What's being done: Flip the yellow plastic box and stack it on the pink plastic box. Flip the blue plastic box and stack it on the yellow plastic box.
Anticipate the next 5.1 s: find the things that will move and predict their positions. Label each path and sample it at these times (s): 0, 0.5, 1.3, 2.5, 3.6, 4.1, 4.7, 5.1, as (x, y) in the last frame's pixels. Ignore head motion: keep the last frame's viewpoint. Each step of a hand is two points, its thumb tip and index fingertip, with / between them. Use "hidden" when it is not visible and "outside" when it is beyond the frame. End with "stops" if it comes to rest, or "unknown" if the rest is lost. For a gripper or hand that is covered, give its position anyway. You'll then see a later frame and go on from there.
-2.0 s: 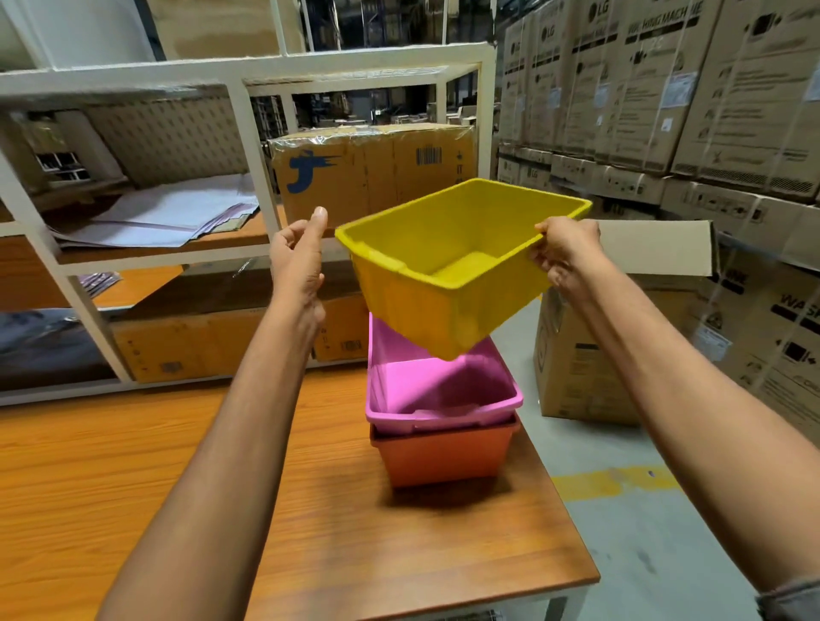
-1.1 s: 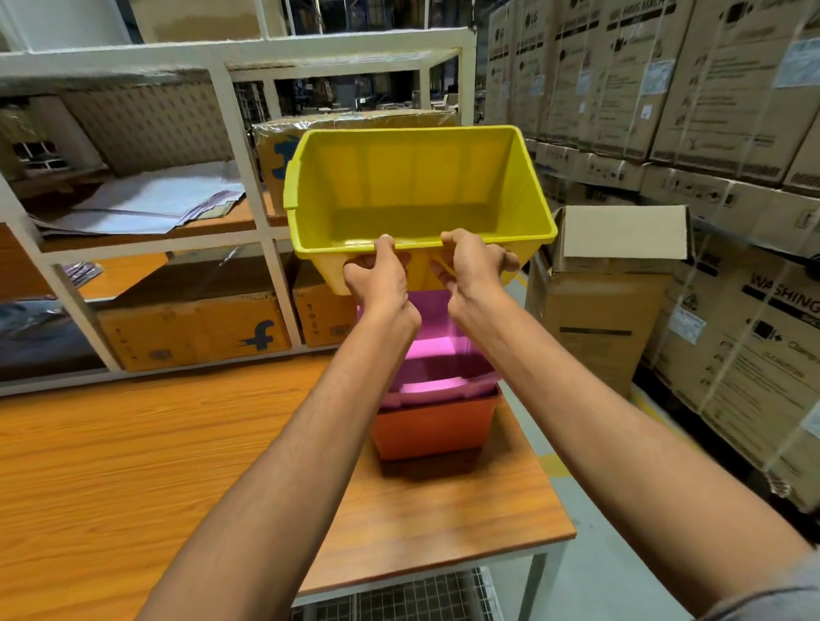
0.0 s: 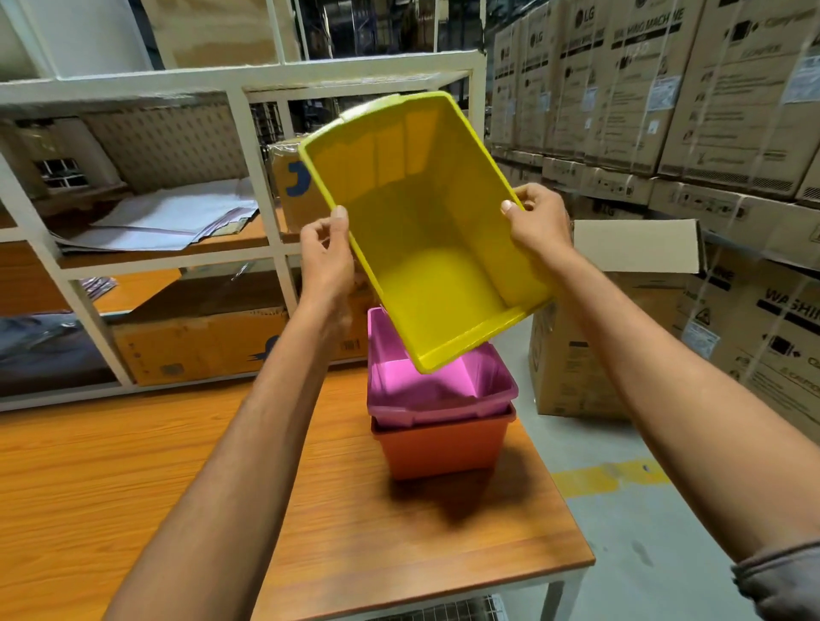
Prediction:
yellow plastic box: (425, 230) (439, 303) (433, 332) (420, 320) stops
left hand: (352, 218)/(351, 226) (371, 275)/(368, 276) (365, 325)/(369, 326) (365, 397)/(352, 377) outside outside outside outside
right hand: (507, 203)/(506, 200) (509, 259)/(509, 259) (489, 310)/(491, 302) (480, 374)/(477, 349) outside outside outside outside

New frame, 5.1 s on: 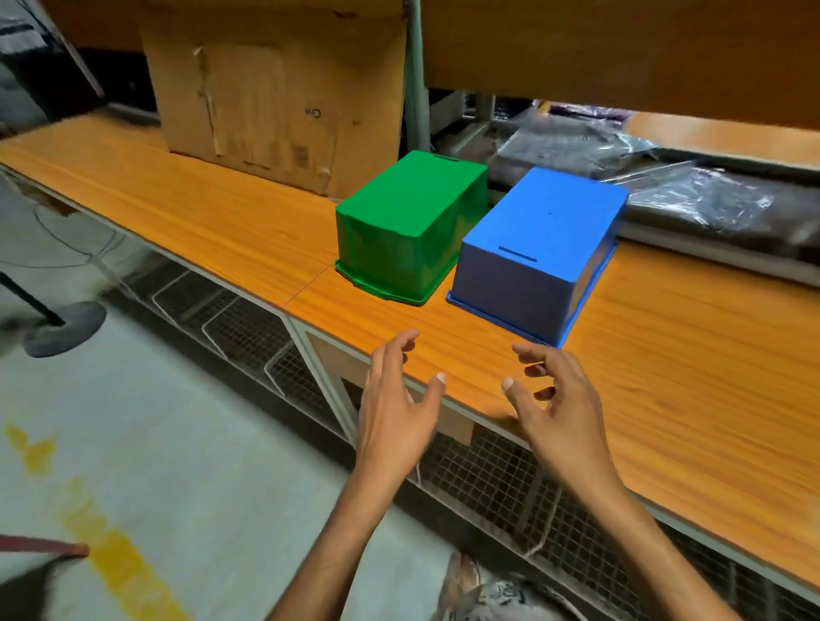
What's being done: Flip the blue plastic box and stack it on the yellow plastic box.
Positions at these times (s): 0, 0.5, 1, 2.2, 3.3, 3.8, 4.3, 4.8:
blue plastic box: (538, 253) (538, 253) (554, 245) (638, 248) (623, 287) (631, 308) (722, 430) outside
left hand: (442, 375)/(418, 328) (469, 289)/(451, 250) (469, 253)/(472, 222) (555, 162)/(588, 110) (563, 184)/(565, 193) (537, 223)/(564, 207) (592, 323)/(652, 286) outside
right hand: (509, 379)/(513, 347) (543, 305)/(578, 282) (535, 304)/(583, 256) (699, 242)/(724, 215) (714, 224)/(728, 218) (695, 315)/(723, 282) (732, 589)/outside unknown

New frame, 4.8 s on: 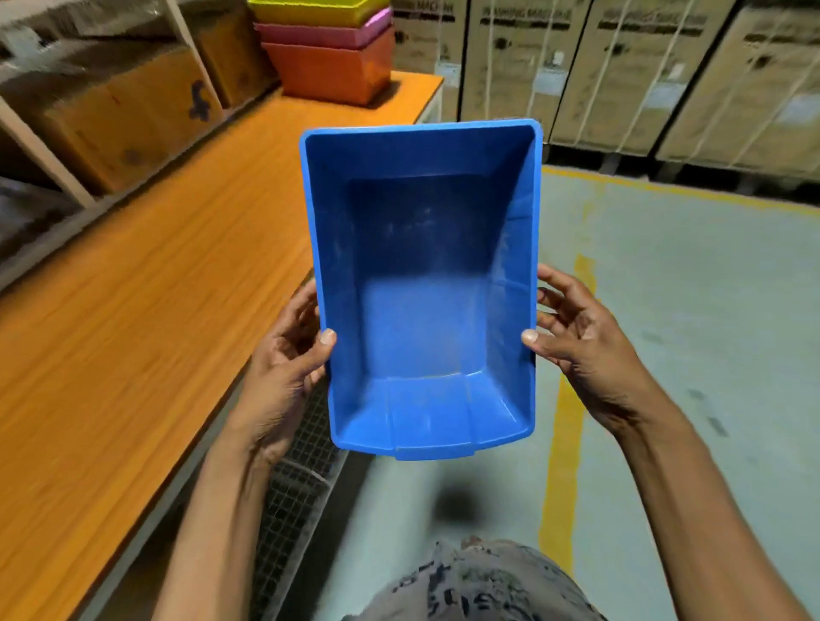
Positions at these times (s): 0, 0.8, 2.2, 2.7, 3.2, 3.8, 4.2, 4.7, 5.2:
blue plastic box: (425, 289) (551, 208) outside outside outside outside outside outside outside
left hand: (342, 339)/(332, 283) (504, 163)/(505, 161) outside outside outside outside outside outside (400, 4)/outside
right hand: (518, 341)/(528, 270) (619, 197)/(609, 184) outside outside outside outside outside outside outside

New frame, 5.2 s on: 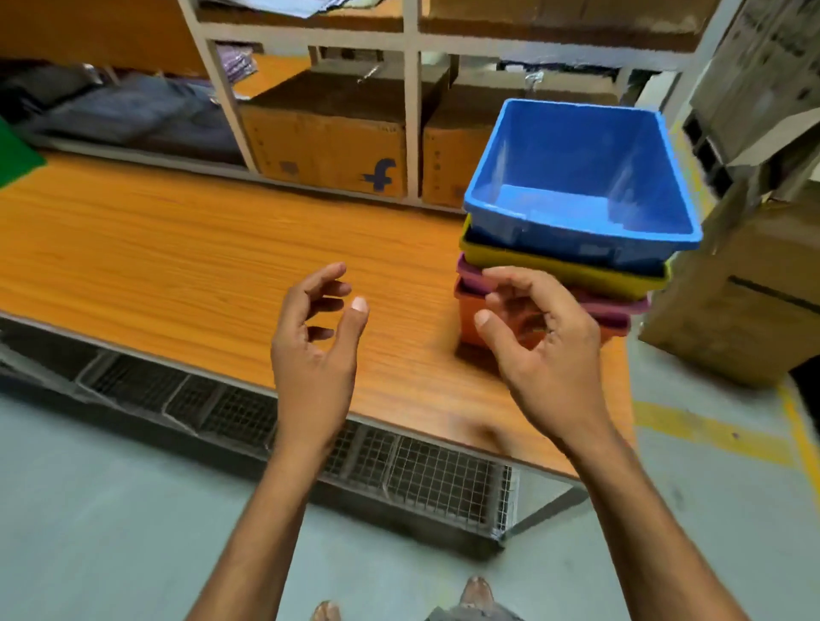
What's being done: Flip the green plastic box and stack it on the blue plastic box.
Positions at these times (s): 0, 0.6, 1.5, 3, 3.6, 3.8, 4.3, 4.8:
green plastic box: (15, 154) (15, 154) (15, 154) (15, 154) outside outside (9, 167) (11, 185)
left hand: (359, 303)/(341, 267) outside outside outside outside outside outside outside
right hand: (485, 313)/(489, 276) (84, 451)/(77, 415) outside outside outside outside outside outside

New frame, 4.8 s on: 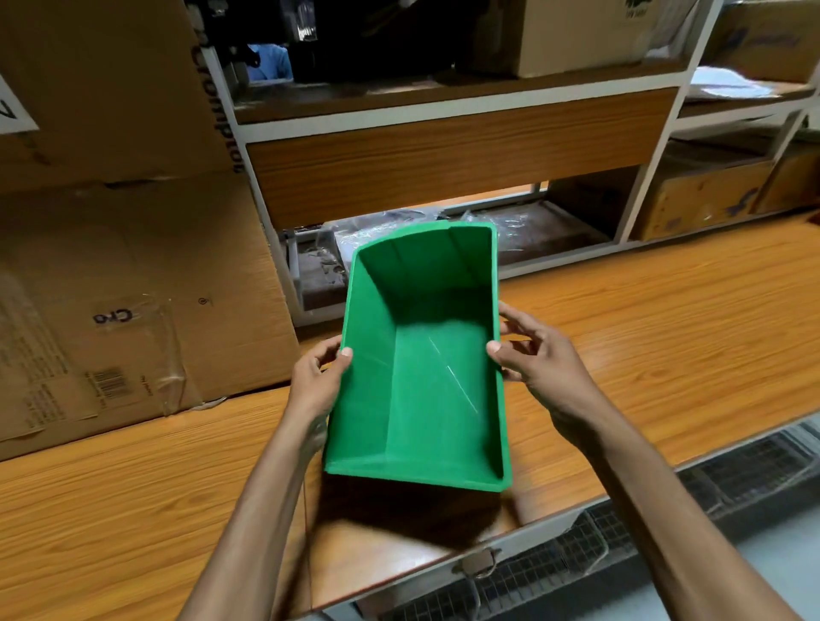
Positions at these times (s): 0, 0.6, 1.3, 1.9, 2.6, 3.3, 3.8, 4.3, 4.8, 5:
green plastic box: (420, 356) (460, 369) (763, 511) outside outside outside outside outside outside outside
left hand: (350, 353)/(351, 337) (382, 366)/(381, 343) (687, 449)/(682, 423) outside outside outside outside outside outside outside
right hand: (493, 350)/(493, 306) (534, 354)/(538, 316) outside outside outside outside outside outside outside outside

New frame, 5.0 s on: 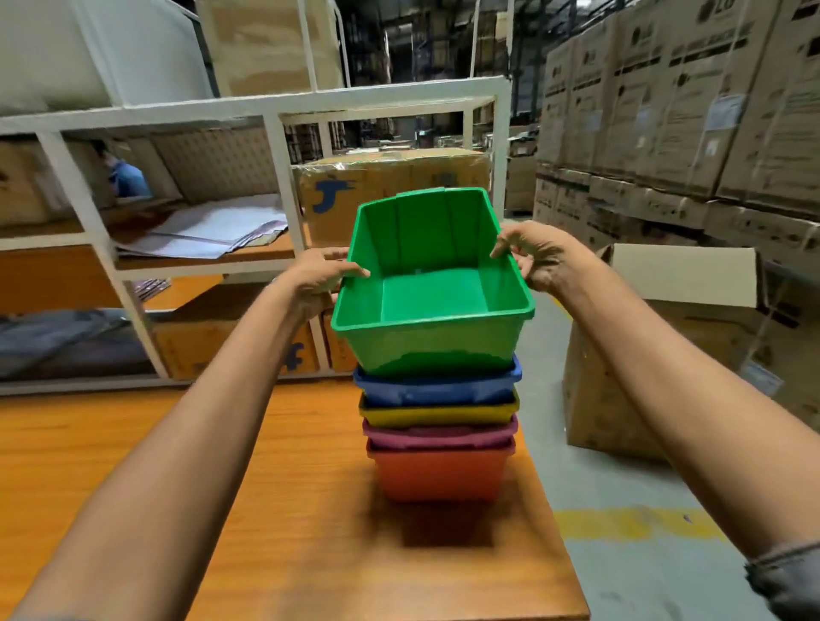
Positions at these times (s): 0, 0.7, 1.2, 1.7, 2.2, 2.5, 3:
green plastic box: (432, 282) (435, 317) (436, 319) (434, 319) (434, 320) (435, 319) (434, 328)
left hand: (365, 278)/(367, 259) (376, 318)/(379, 308) (375, 320)/(378, 310) (374, 318)/(376, 307) (374, 314)/(373, 309) (369, 325)/(365, 315) (328, 345)/(322, 336)
right hand: (498, 263)/(482, 234) (488, 307)/(486, 294) (491, 309)/(490, 297) (490, 307)/(488, 295) (491, 307)/(491, 299) (501, 315)/(504, 312) (523, 343)/(525, 340)

